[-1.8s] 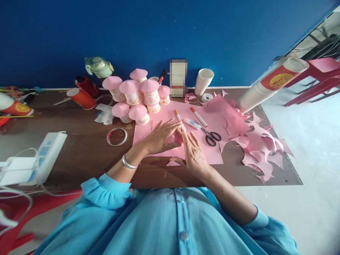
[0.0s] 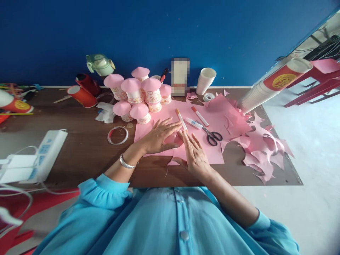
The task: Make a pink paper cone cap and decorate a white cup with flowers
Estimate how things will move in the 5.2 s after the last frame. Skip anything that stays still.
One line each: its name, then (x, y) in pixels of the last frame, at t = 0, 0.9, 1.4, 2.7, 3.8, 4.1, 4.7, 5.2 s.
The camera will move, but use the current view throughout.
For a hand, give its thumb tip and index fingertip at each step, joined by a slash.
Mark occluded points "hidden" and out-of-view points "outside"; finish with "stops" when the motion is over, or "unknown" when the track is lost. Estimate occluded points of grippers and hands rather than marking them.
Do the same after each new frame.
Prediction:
left hand: (179, 146)/(183, 125) (172, 129)/(169, 122) (170, 128)/(169, 124) (148, 139)/(146, 133) (180, 162)/(169, 130) (175, 154)/(168, 125) (171, 144)/(169, 123) (173, 151)/(170, 130)
right hand: (173, 158)/(183, 133) (169, 156)/(178, 127) (169, 154)/(176, 127) (166, 145)/(166, 120) (172, 159)/(177, 126) (175, 148)/(183, 122) (180, 142)/(188, 118) (186, 141)/(184, 126)

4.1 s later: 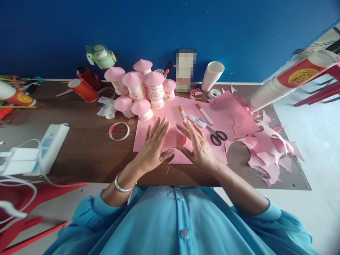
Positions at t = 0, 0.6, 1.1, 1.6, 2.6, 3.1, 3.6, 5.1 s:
white cup with pink cone cap: (175, 137) (176, 136) (174, 138) (164, 123) (160, 112) (163, 110) (166, 112) (136, 100)
left hand: (177, 153)/(170, 123) (173, 142)/(171, 120) (175, 149)/(172, 128) (168, 129)/(160, 121) (163, 118)/(156, 117) (164, 117)/(158, 119) (166, 118)/(160, 119) (142, 110)/(132, 108)
right hand: (176, 147)/(187, 120) (183, 140)/(191, 115) (188, 139)/(188, 124) (186, 141)/(181, 133) (180, 148)/(176, 145) (177, 150)/(174, 145) (176, 148)/(175, 145) (177, 135)/(172, 125)

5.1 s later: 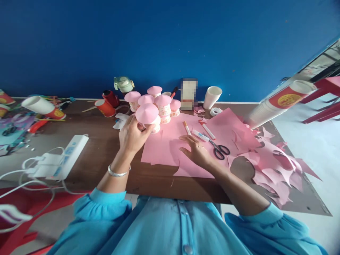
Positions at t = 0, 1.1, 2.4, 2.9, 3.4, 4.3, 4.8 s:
thin tape roll ring: (130, 143) (130, 143) (130, 143) (130, 143) (130, 143) (168, 143) (164, 142)
left hand: (153, 125)/(144, 123) (148, 124)/(142, 119) (169, 147)/(167, 149) (165, 146)/(164, 145) (155, 155)/(156, 150) (167, 152)/(167, 153) (162, 150)/(163, 151)

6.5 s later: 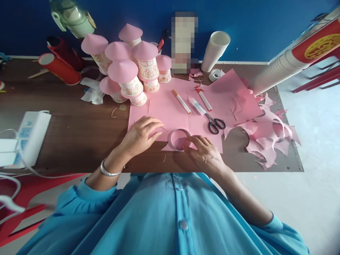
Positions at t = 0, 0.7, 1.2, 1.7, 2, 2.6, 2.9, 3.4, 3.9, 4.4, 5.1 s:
white marker with orange end: (182, 103) (182, 103) (182, 103) (182, 103) (182, 103) (199, 107) (227, 100) (237, 119) (222, 121) (172, 119) (168, 123)
orange marker cap: (175, 93) (175, 93) (175, 93) (175, 93) (175, 93) (180, 111) (178, 108) (175, 105) stops
left hand: (159, 131)/(164, 126) (153, 131)/(158, 128) (182, 151)/(191, 143) (184, 147)/(192, 142) (174, 116)/(181, 112) (185, 115)/(181, 112) (187, 109)/(183, 111) (188, 137)/(195, 123) (196, 175)/(195, 140) stops
right hand: (187, 148)/(184, 148) (188, 146)/(188, 127) (198, 141)/(196, 124) (202, 128)/(198, 118) (192, 110)/(192, 111) (201, 108)/(197, 106) (249, 97)/(242, 104) (256, 113)/(246, 118) (237, 113)/(231, 120) (167, 113)/(174, 117) (160, 117)/(170, 119)

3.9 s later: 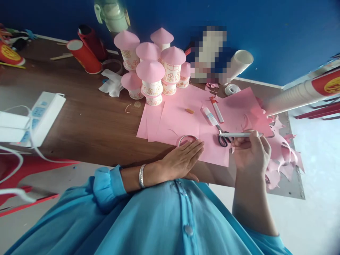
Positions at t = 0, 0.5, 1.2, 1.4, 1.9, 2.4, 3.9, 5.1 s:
thin tape roll ring: (188, 143) (188, 143) (188, 143) (188, 143) (187, 143) (189, 142) (195, 144) (194, 145)
white marker with orange end: (236, 135) (188, 124) (182, 127) (189, 122) (205, 125) (214, 132) (220, 149) (208, 174)
left hand: (199, 183)/(204, 149) (201, 183)/(203, 148) (199, 184)/(204, 148) (199, 185)/(204, 149) (196, 184)/(204, 149) (197, 183)/(202, 148) (198, 178)/(203, 141) (199, 178)/(202, 141)
right hand: (254, 130)/(246, 135) (186, 118)/(190, 123) (177, 120)/(184, 124) (185, 116)/(191, 121) (208, 119)/(208, 123) (222, 128)/(216, 132) (226, 150)/(220, 149) (209, 180)/(207, 173)

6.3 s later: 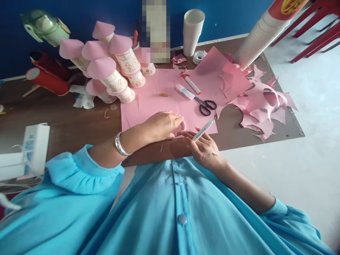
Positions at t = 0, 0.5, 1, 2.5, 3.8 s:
white marker with orange end: (203, 130) (169, 161) (156, 143) (170, 148) (187, 149)
right hand: (190, 143)/(179, 139) (168, 176)/(169, 170) (156, 152)/(151, 148) (170, 158)/(170, 157) (191, 157)/(187, 153)

